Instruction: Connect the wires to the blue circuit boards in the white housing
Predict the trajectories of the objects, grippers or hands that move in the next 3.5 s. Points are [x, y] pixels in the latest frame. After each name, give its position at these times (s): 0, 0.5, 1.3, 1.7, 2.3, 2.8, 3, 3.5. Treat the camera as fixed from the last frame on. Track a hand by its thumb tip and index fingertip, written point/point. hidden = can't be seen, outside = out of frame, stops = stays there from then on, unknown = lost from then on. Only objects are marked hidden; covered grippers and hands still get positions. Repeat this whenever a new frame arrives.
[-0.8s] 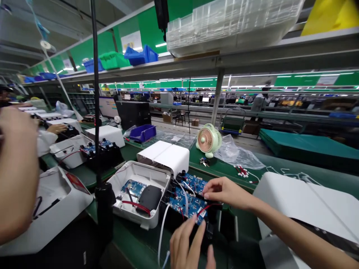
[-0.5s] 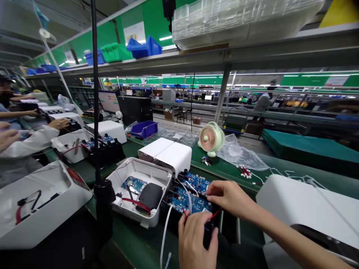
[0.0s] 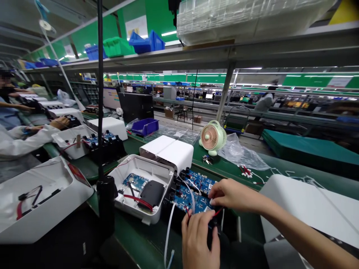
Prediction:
red and black wire with white connector: [218, 212] [220, 216] [218, 220] [219, 218] [219, 218] [224, 217] stops
left hand: [209, 226]/[214, 214] [210, 225]/[216, 219] [209, 225]/[217, 220] [209, 226]/[217, 221] [209, 225]/[217, 220] [215, 229]/[223, 222] [214, 236]/[221, 220] [216, 236]/[222, 221]
right hand: [214, 203]/[211, 202] [216, 203]/[214, 200] [215, 196]/[211, 199] [214, 196]/[210, 199] [215, 196]/[220, 200] [219, 198]/[220, 202] [217, 199]/[219, 198] [205, 194]/[207, 195]

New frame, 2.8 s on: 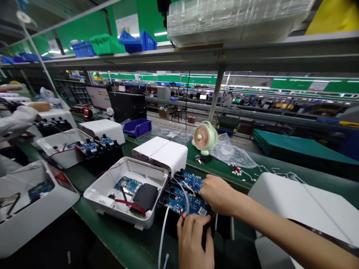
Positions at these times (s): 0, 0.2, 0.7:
right hand: [208, 197]/[208, 201] [206, 198]/[207, 197] [195, 194]/[196, 194]

